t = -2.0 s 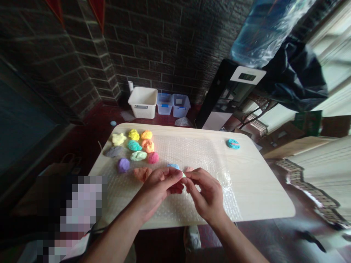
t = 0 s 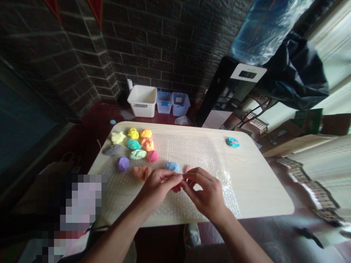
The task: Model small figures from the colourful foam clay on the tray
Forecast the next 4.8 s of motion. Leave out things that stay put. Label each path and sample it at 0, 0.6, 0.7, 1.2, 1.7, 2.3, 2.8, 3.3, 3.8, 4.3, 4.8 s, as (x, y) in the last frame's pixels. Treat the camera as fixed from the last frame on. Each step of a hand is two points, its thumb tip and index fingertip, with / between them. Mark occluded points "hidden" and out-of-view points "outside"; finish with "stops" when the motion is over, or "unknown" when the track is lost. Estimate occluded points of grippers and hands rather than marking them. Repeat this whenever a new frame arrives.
small pale green clay ball: (183, 177) (184, 178) (184, 178) (185, 179) (187, 180) hidden hidden (190, 173) (195, 166) stops
left hand: (183, 175)/(184, 186) (185, 174)/(185, 180) (185, 176)/(184, 179) (187, 177)/(186, 184) (190, 181)/(191, 185) (187, 174)/(188, 178) (185, 174)/(184, 178) (175, 167)/(178, 175) (175, 175)/(175, 183) (174, 173)/(174, 182) (177, 181)/(180, 185)
right hand: (181, 181)/(177, 180) (184, 181)/(176, 173) (184, 181)/(177, 174) (184, 184)/(183, 178) (183, 184)/(185, 182) (185, 181)/(180, 178) (182, 183)/(179, 174) (186, 174)/(188, 173) (194, 163)/(192, 169) (197, 161)/(191, 160) (193, 166)/(187, 162)

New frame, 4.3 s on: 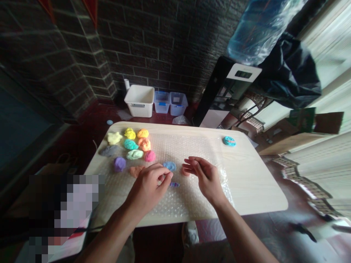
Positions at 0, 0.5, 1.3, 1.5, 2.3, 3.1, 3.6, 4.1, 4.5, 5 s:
purple and blue clay bead strip: (174, 185) (174, 185) (174, 185) (174, 185) (168, 175) (166, 173) (165, 170) (166, 170) (167, 170) (164, 169)
left hand: (170, 172)/(170, 181) (174, 180)/(176, 184) (173, 188)/(178, 180) (172, 189)/(179, 179) (171, 176)/(173, 177) (170, 174)/(171, 173) (170, 172)/(172, 172) (170, 172)/(173, 172) (174, 172)/(174, 168) (173, 171)/(172, 169)
right hand: (192, 160)/(188, 160) (188, 165)/(183, 162) (189, 165)/(182, 168) (186, 166)/(183, 166) (193, 161)/(187, 163) (185, 165)/(184, 175) (186, 165)/(180, 168) (183, 169)/(181, 170) (182, 170)/(182, 171) (184, 171)/(185, 175)

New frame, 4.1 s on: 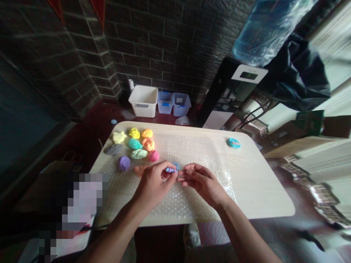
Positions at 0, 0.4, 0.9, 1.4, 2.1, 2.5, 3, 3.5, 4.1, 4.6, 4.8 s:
left hand: (175, 172)/(177, 173) (179, 173)/(178, 169) (177, 171)/(176, 169) (177, 171)/(176, 169) (179, 172)/(178, 169) (181, 174)/(179, 171) stops
right hand: (188, 170)/(186, 171) (187, 171)/(187, 172) (190, 171)/(190, 176) (190, 167)/(184, 172) (190, 170)/(186, 172) (189, 173)/(187, 169) (190, 172)/(189, 173) (186, 176)/(186, 171) stops

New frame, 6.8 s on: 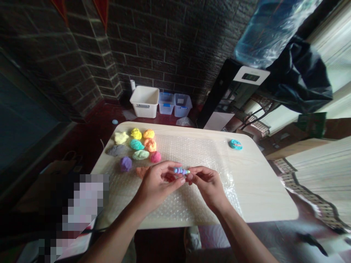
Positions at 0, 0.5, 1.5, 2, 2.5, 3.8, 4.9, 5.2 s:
small pale green clay ball: (188, 172) (192, 169) (190, 172) (191, 171) (190, 171) (183, 183) hidden hidden
purple and blue clay bead strip: (180, 171) (186, 167) (183, 172) (183, 171) (183, 171) (177, 182) (183, 181) (183, 181)
light blue clay lump: (177, 166) (177, 166) (177, 166) (177, 166) (177, 166) (177, 166) (176, 162) (189, 167)
left hand: (186, 178)/(183, 166) (179, 169)/(178, 163) (184, 174)/(184, 170) (180, 170)/(180, 169) (181, 171)/(181, 168) (163, 157)/(162, 159) (176, 166)/(179, 159) (187, 172)/(194, 164)
right hand: (188, 175)/(188, 172) (193, 171)/(192, 167) (190, 176)/(190, 171) (191, 174)/(190, 170) (191, 175)/(190, 170) (182, 186)/(181, 186) (190, 181)/(189, 183) (199, 164)/(196, 173)

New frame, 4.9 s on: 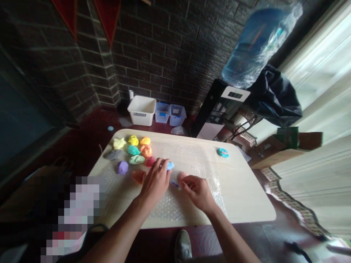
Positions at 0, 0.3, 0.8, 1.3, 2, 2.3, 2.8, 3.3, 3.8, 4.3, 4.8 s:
light blue clay lump: (169, 166) (180, 170) (168, 168) (168, 168) (167, 170) (165, 170) (165, 170) (168, 170) (169, 168) (166, 166) (167, 162)
left hand: (169, 170)/(172, 163) (178, 174)/(184, 167) (172, 169)/(170, 163) (167, 171)/(172, 162) (166, 171)/(170, 163) (180, 178)/(182, 182) (180, 183)/(180, 190) (168, 173)/(174, 167) (166, 174)/(173, 166) (162, 170)/(170, 161) (166, 166)/(168, 157)
right hand: (181, 183)/(181, 186) (189, 167)/(186, 176) (184, 166)/(180, 170) (187, 167)/(183, 172) (191, 166)/(188, 168) (184, 173)/(186, 168) (182, 174)/(183, 170) (186, 172)/(185, 170) (188, 172)/(187, 170) (181, 175)/(181, 181) (184, 172)/(182, 179)

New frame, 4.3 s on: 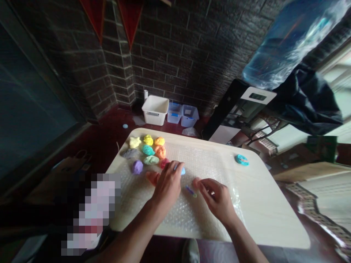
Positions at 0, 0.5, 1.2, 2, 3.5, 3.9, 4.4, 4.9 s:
left hand: (176, 174)/(186, 165) (181, 169)/(183, 161) (187, 176)/(185, 170) (180, 176)/(186, 172) (181, 171)/(187, 173) (200, 185)/(209, 184) (160, 190)/(161, 178) (156, 185)/(163, 178)
right hand: (198, 182)/(196, 188) (201, 179)/(197, 185) (198, 181)/(194, 184) (196, 182)/(194, 182) (210, 179)/(207, 182) (200, 184)/(200, 184) (207, 184)/(204, 182) (203, 183)/(197, 182)

